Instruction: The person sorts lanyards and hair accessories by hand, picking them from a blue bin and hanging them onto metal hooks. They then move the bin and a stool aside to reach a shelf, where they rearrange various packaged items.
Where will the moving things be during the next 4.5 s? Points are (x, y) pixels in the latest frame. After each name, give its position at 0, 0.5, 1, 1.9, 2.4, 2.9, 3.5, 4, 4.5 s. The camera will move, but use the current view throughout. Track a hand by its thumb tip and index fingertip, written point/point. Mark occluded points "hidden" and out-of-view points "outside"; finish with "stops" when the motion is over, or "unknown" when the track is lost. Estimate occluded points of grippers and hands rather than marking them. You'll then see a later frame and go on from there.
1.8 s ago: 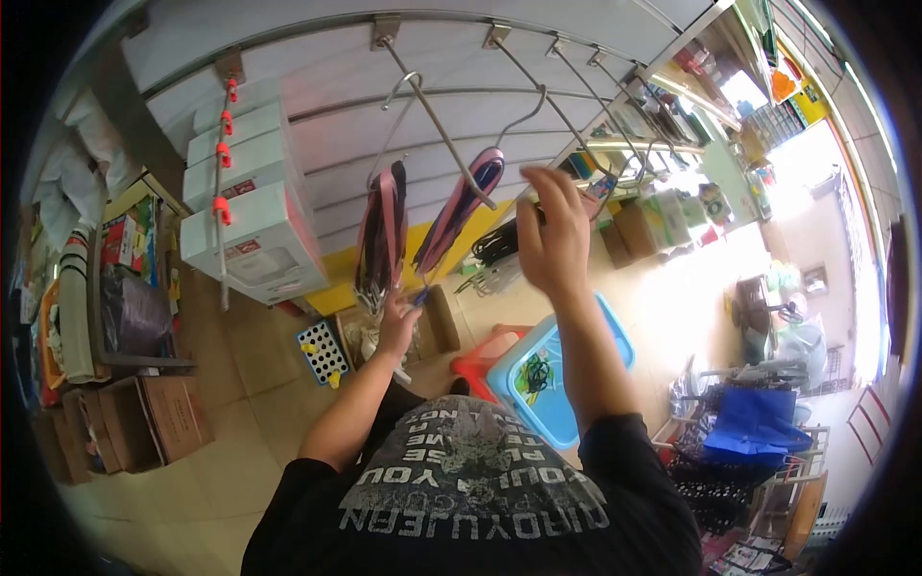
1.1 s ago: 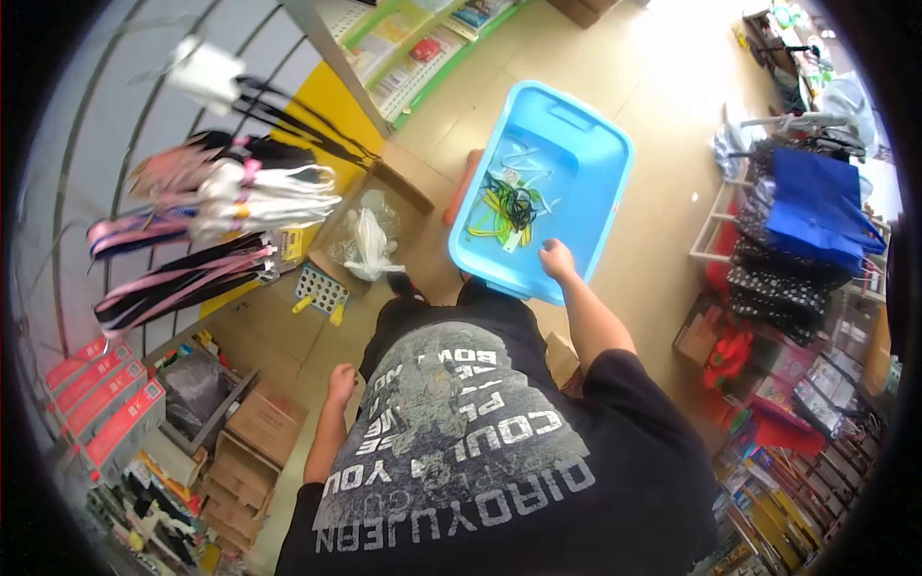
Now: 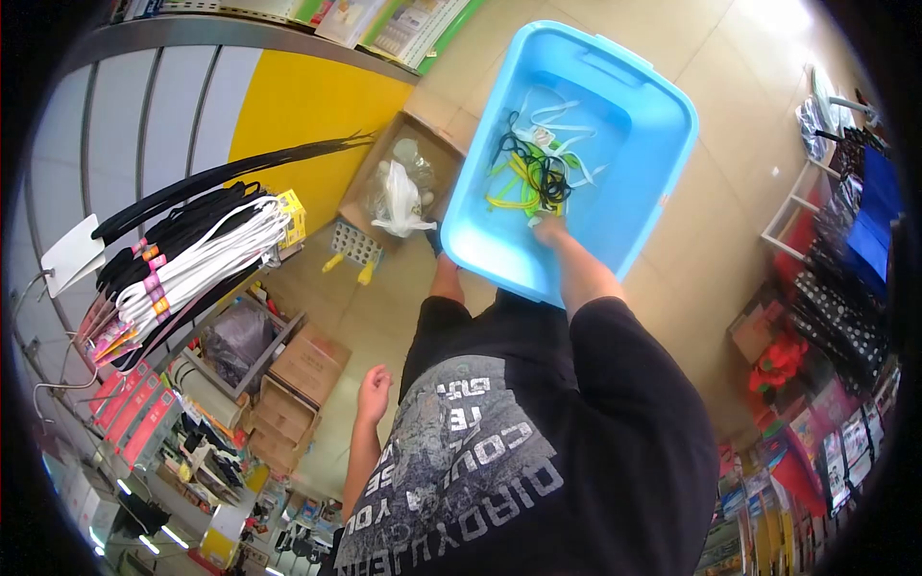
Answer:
black laces with blue tag: (545, 173) (540, 173) (473, 281) (173, 286) (172, 282) (185, 277) (163, 202) stops
left hand: (387, 377)/(385, 367) (389, 371)/(388, 362) (387, 321)/(375, 280) (296, 365)/(306, 359) (291, 368)/(299, 359) (300, 364)/(306, 354) (347, 301)/(322, 268) (370, 344)/(369, 335) (378, 373)/(377, 364)
right hand: (537, 227)/(535, 218) (540, 222)/(541, 215) (457, 318)/(463, 306) (54, 380)/(48, 354) (48, 366)/(37, 342) unknown

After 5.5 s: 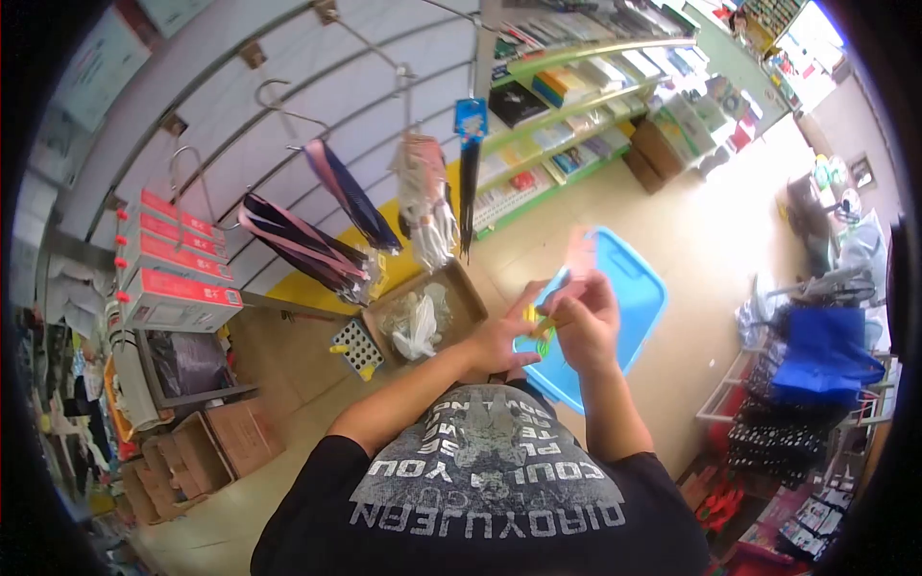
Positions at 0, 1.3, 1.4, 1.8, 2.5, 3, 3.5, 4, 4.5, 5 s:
yellow laces with pink tag: (549, 307) (445, 276) (448, 276) (470, 183) stops
white laces with cream tag: (570, 309) (570, 309) (570, 309) (570, 309) (570, 309) (570, 309) (574, 315) (583, 311) (527, 324) (460, 300)
left hand: (535, 358)/(542, 320) (389, 385)/(392, 381) (390, 384)/(393, 380) (402, 382)/(392, 359) (392, 403)/(389, 399) (416, 452)/(411, 447) (417, 433)/(413, 429) (485, 364)/(483, 353) (515, 333)/(520, 320) (441, 305)/(453, 297)
right hand: (564, 299)/(578, 268) (492, 157)/(500, 146) (490, 159)/(498, 149) (550, 211)/(564, 198) (565, 355)/(567, 350) (560, 319)/(565, 313) (565, 333)/(567, 327) (590, 327)/(594, 324) (557, 348)/(560, 335) (523, 338)/(520, 306)

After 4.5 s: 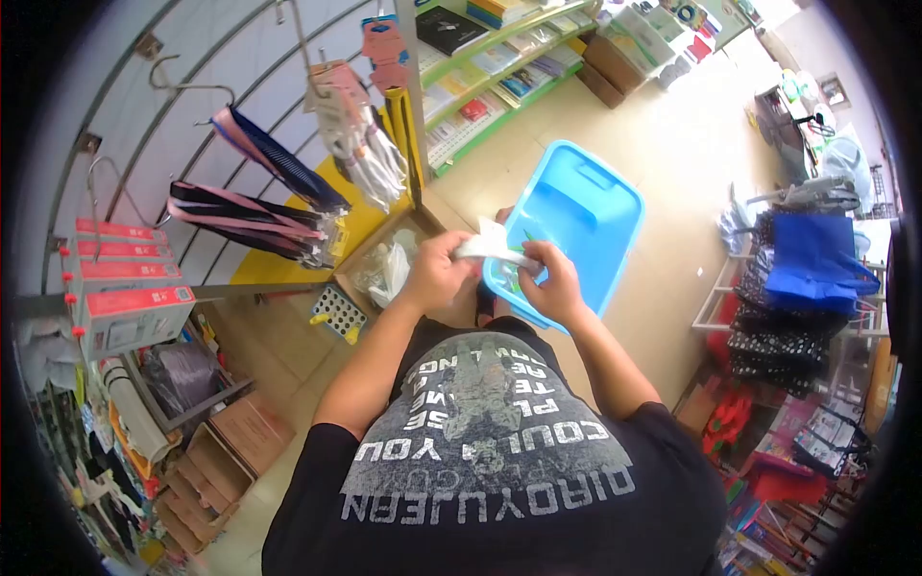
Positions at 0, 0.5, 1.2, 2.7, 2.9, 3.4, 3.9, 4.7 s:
white laces with cream tag: (490, 248) (402, 234) (450, 156) (386, 81) stops
neon green laces: (514, 276) (514, 276) (514, 276) (514, 276) (514, 276) (527, 255) (548, 220) (435, 185)
left hand: (476, 259)/(480, 244) (377, 240)/(389, 229) (480, 245)/(481, 204) (374, 387)/(368, 383) (379, 383)/(375, 381) (404, 385)/(397, 383) (445, 316)/(436, 302) (459, 269)/(447, 237)
right hand: (526, 269)/(527, 253) (482, 262)/(474, 227) (446, 124)/(433, 113) (546, 282)/(552, 280) (537, 270)/(543, 264) (545, 267)/(543, 259) (554, 222)/(551, 212) (431, 90)/(425, 74)

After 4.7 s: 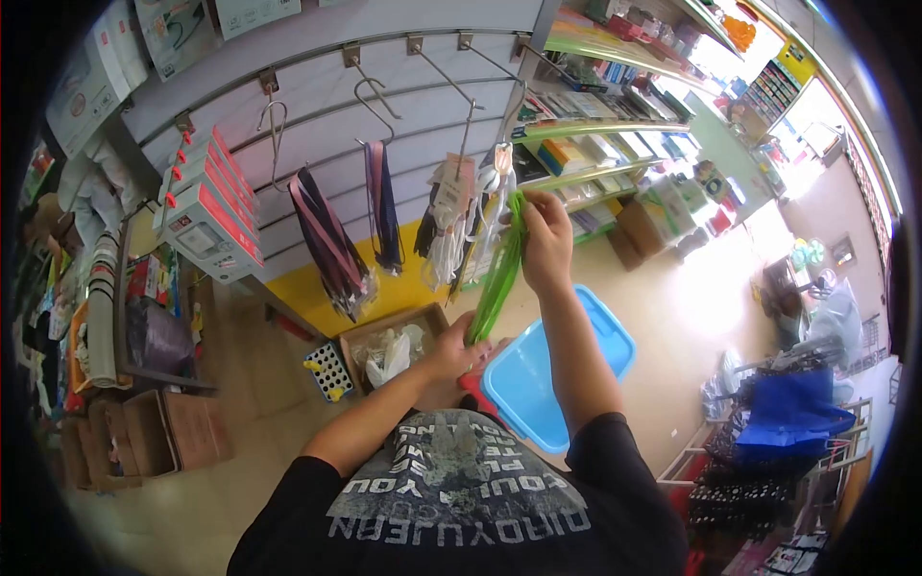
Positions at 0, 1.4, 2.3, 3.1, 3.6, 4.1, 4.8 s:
blue plastic bin: (555, 369) (555, 369) (555, 369) (557, 367) (552, 366) (543, 365) (367, 429)
neon green laces: (500, 271) (496, 232) (491, 198) stops
left hand: (488, 343)/(486, 318) (487, 309)/(486, 283) (372, 409)/(367, 407) (369, 406)/(368, 400) (394, 519)/(391, 519) (432, 472)/(428, 448) (375, 528)/(374, 519)
right hand: (528, 205)/(526, 194) (516, 148)/(517, 144) (536, 305)/(545, 305) (569, 431)/(580, 433) (565, 427)/(568, 421) (567, 438)/(571, 427) (444, 450)/(440, 446)

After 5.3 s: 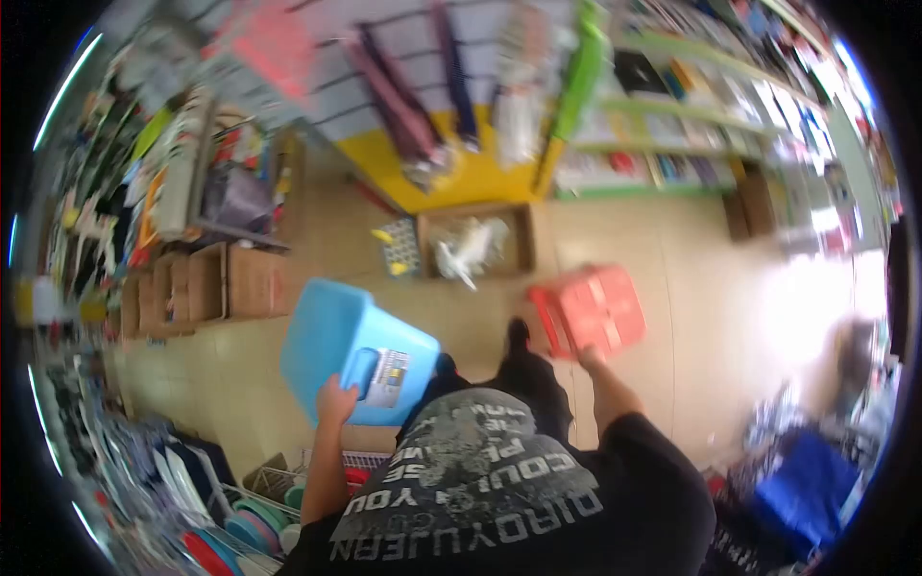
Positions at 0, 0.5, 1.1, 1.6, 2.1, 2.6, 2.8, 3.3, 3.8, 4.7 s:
blue plastic bin: (356, 356) (374, 357) (366, 343) (280, 334) (242, 324) (227, 250) (236, 232) (241, 220) (251, 241) (249, 264)
red plastic stool: (591, 311) (592, 303) (592, 320) (571, 363) (493, 363) (430, 347) (412, 345) (373, 338) (374, 322) (388, 335)
left hand: (354, 387)/(341, 384) (355, 391)/(344, 391) (345, 386)/(333, 387) (287, 375)/(275, 373) (252, 377)/(244, 371) (210, 306)/(204, 300) (207, 281)/(204, 272) (202, 256)/(201, 247) (201, 274)/(200, 267) (195, 289)/(200, 283)
right hand: (575, 350)/(581, 351) (588, 317)/(594, 311) (587, 335)/(594, 332) (548, 378)/(558, 379) (460, 380)/(473, 381) (401, 369)/(413, 372) (375, 363)/(388, 363) (339, 348)/(347, 349) (344, 327)/(353, 331) (250, 314)/(266, 313)

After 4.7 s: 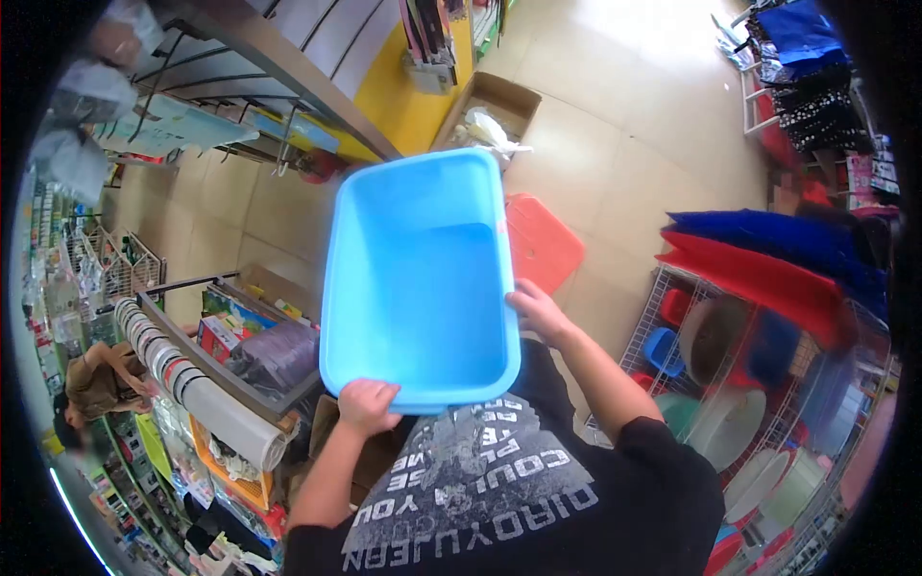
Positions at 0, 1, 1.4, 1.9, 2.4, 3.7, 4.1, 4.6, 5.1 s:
blue plastic bin: (421, 281) (611, 267) (629, 286) stops
pale hair-drying cap package with brown label: hidden hidden hidden (239, 1) (239, 1) (227, 29) (196, 50) (205, 138) (512, 252)
left hand: (397, 406)/(395, 389) (380, 342)/(375, 318) (336, 364)/(332, 359) (291, 262)/(293, 260) (206, 172)/(214, 163) (197, 123)/(204, 81) (180, 147)/(193, 110) (190, 190)/(208, 157) (190, 144)/(193, 118)
right hand: (507, 294)/(503, 288) (624, 337)/(630, 329) (648, 334)/(661, 332) (547, 223)/(551, 218) (371, 59)/(395, 40) (257, 81)/(287, 62) (230, 116)/(259, 88) (245, 223)/(275, 178) (506, 291)/(526, 288)

